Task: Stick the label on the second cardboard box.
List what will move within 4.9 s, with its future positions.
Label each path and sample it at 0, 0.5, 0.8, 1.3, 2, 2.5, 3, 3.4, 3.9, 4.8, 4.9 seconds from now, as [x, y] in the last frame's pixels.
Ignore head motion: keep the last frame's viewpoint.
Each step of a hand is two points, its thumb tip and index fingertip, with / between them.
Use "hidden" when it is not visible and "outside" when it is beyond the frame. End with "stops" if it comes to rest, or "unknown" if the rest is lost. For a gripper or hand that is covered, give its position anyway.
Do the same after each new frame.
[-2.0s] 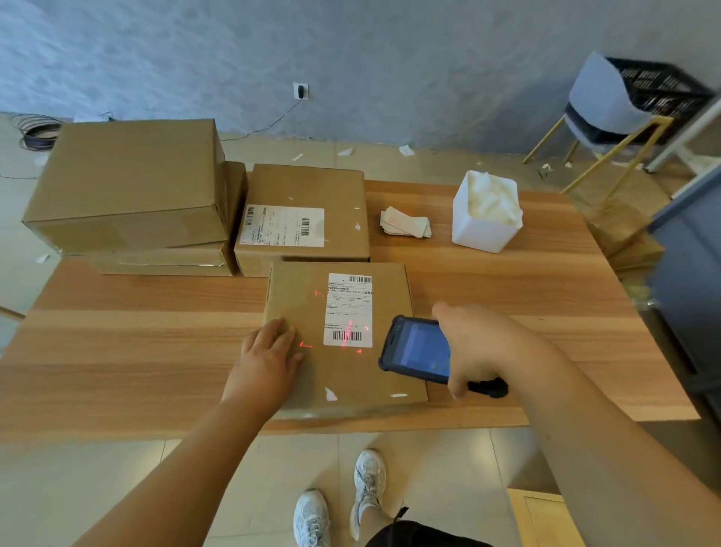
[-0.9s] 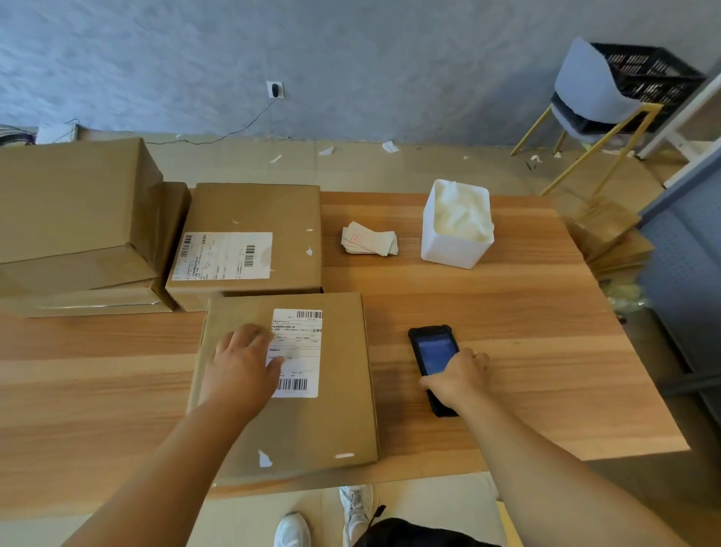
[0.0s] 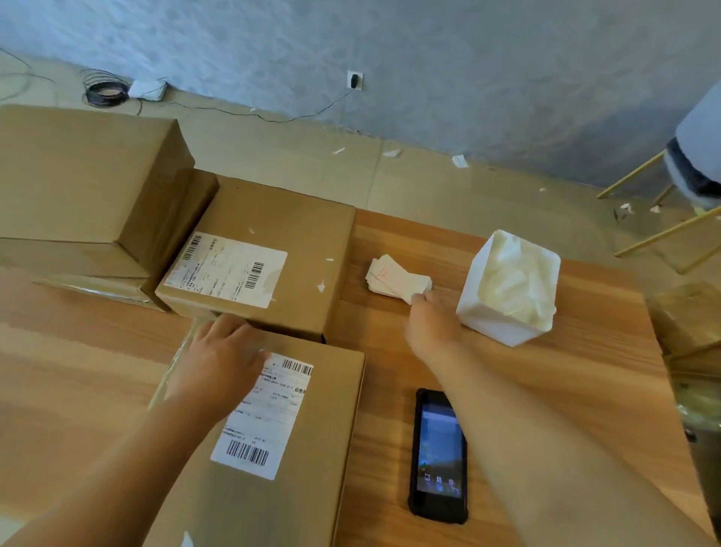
white sticker label with red print: [399, 277] [398, 279] [398, 279] [346, 298] [230, 421] [206, 437] [202, 449] [159, 442] [164, 437] [127, 450] [125, 452]
left hand: [260, 361]/[257, 350] [265, 352]/[257, 349] [266, 355]/[258, 345] [260, 354]/[267, 354] [170, 407]/[175, 416] [116, 433]/[121, 446] [119, 448]/[117, 476] [124, 451]/[131, 468] [131, 459]/[156, 468] [112, 441]/[91, 449] [112, 441]/[93, 445]
right hand: [409, 314]/[411, 301] [412, 296]/[404, 293] [417, 295]/[410, 292] [378, 318]/[364, 304] [257, 402]/[259, 360] [201, 427]/[190, 427] [191, 439]/[187, 428] [134, 452]/[126, 445] [156, 444]/[150, 444] [163, 439]/[146, 451] [160, 440]/[141, 452]

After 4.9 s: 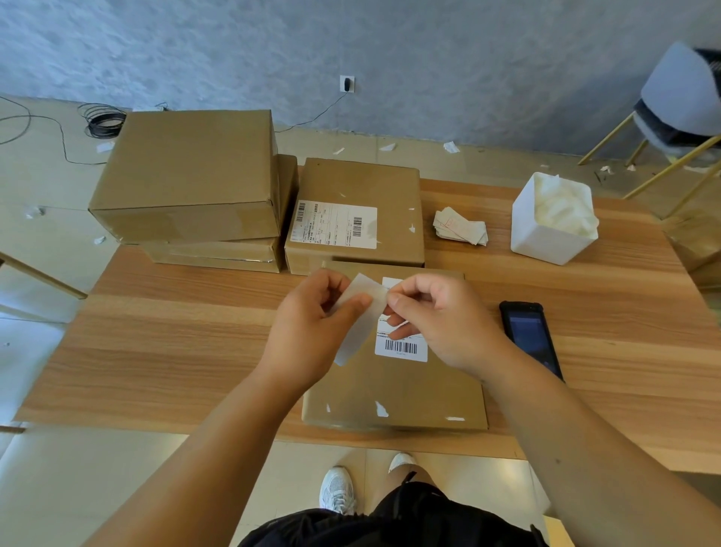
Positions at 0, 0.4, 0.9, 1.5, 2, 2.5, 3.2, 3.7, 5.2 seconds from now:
white sticker label with red print: [360, 315] [365, 320] [361, 314] [381, 286] [377, 317] [382, 290] [384, 289] [383, 291] [386, 313]
left hand: [367, 295]/[358, 297] [375, 304]/[367, 307] [372, 297]/[357, 274] [376, 293]/[378, 292] [379, 294]/[388, 293] [379, 294]/[382, 286] [383, 297]/[378, 300] [366, 299]/[369, 297] [374, 298]/[376, 300]
right hand: [391, 297]/[382, 304] [399, 303]/[391, 320] [393, 302]/[385, 316] [389, 294]/[377, 301] [395, 299]/[379, 305] [393, 295]/[379, 302] [383, 298]/[366, 304] [382, 298]/[367, 301] [390, 303]/[377, 308]

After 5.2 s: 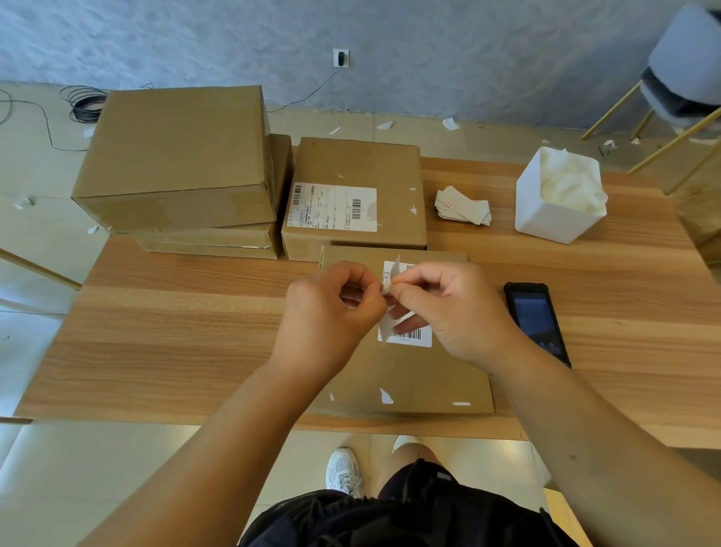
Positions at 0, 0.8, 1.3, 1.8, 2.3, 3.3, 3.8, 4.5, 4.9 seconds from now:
white sticker label with red print: [390, 299] [413, 286] [416, 279] [452, 270] [555, 248] [676, 211] [642, 211] [531, 244] [455, 277]
pale label backing paper: hidden hidden hidden hidden [510, 225] [587, 187] [634, 164] hidden hidden
left hand: [377, 284]/[379, 286] [404, 269]/[414, 267] [407, 267]/[406, 269] [439, 263]/[436, 268] [470, 227]/[473, 229] [564, 186]/[560, 187] [610, 189]/[620, 190] [500, 233]/[512, 238] [414, 272]/[431, 275]
right hand: [393, 288]/[380, 294] [416, 271]/[404, 275] [411, 271]/[399, 279] [443, 272]/[433, 275] [590, 264]/[585, 267] [681, 214]/[676, 219] [641, 204]/[638, 209] [537, 246]/[521, 230] [477, 286]/[477, 284]

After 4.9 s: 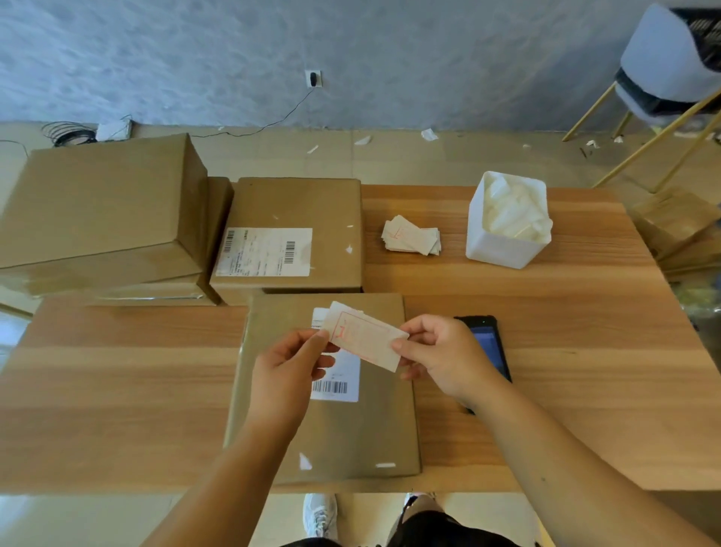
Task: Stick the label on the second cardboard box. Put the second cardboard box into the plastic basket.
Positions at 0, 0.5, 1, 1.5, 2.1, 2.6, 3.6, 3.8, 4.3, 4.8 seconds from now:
flat cardboard box with shipping label: [327, 383] [327, 383] [327, 383] [327, 383] [327, 383] [327, 383] outside outside outside outside
white sticker label with red print: [364, 336] [282, 417] [267, 440] [271, 433] [272, 433] [278, 432] outside outside outside outside
left hand: [319, 334]/[336, 337] [250, 416]/[238, 403] [234, 442]/[240, 430] [242, 433]/[246, 406] [226, 432]/[234, 417] [251, 358]/[258, 366] outside outside outside outside
right hand: [392, 342]/[393, 340] [315, 422]/[312, 416] [301, 434]/[298, 438] [303, 424]/[301, 404] [340, 413]/[339, 401] [376, 334]/[388, 332] outside outside outside outside

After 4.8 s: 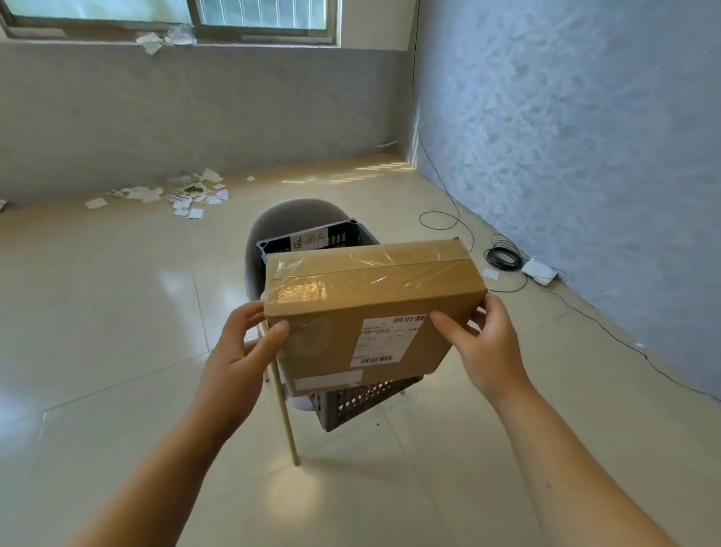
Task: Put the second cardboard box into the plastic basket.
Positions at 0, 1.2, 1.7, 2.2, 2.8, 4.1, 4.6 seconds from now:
flat cardboard box with shipping label: [372, 319] [368, 322] [372, 347] stops
brown taped cardboard box: [339, 311] [339, 311] [339, 311] [339, 311] [334, 312] [317, 269] [308, 255]
left hand: [282, 323]/[281, 299] [339, 321]/[322, 309] [330, 317]/[321, 317] [294, 281]/[270, 266] [287, 293]/[270, 271] [287, 289]/[270, 269] [288, 287]/[268, 267]
right hand: [434, 311]/[459, 286] [394, 301]/[395, 289] [394, 319]/[396, 311] [348, 296]/[349, 284] [358, 336]/[332, 318] [330, 263]/[328, 266] [324, 263]/[318, 233]

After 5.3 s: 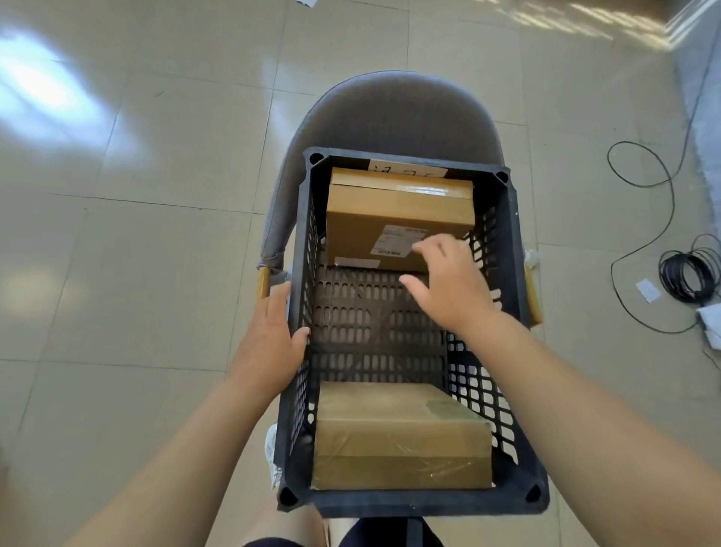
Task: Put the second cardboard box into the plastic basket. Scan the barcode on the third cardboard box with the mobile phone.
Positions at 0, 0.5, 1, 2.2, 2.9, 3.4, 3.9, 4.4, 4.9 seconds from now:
flat cardboard box with shipping label: [400, 438] [381, 440] [398, 370] [389, 269] [400, 274] [400, 274] hidden hidden hidden
left hand: [306, 323]/[288, 276] [305, 378]/[291, 320] [296, 349]/[296, 320] [300, 319]/[294, 305] outside outside unknown
right hand: [402, 274]/[414, 241] [410, 444]/[385, 418] [407, 397]/[396, 339] [426, 310]/[441, 291] outside unknown

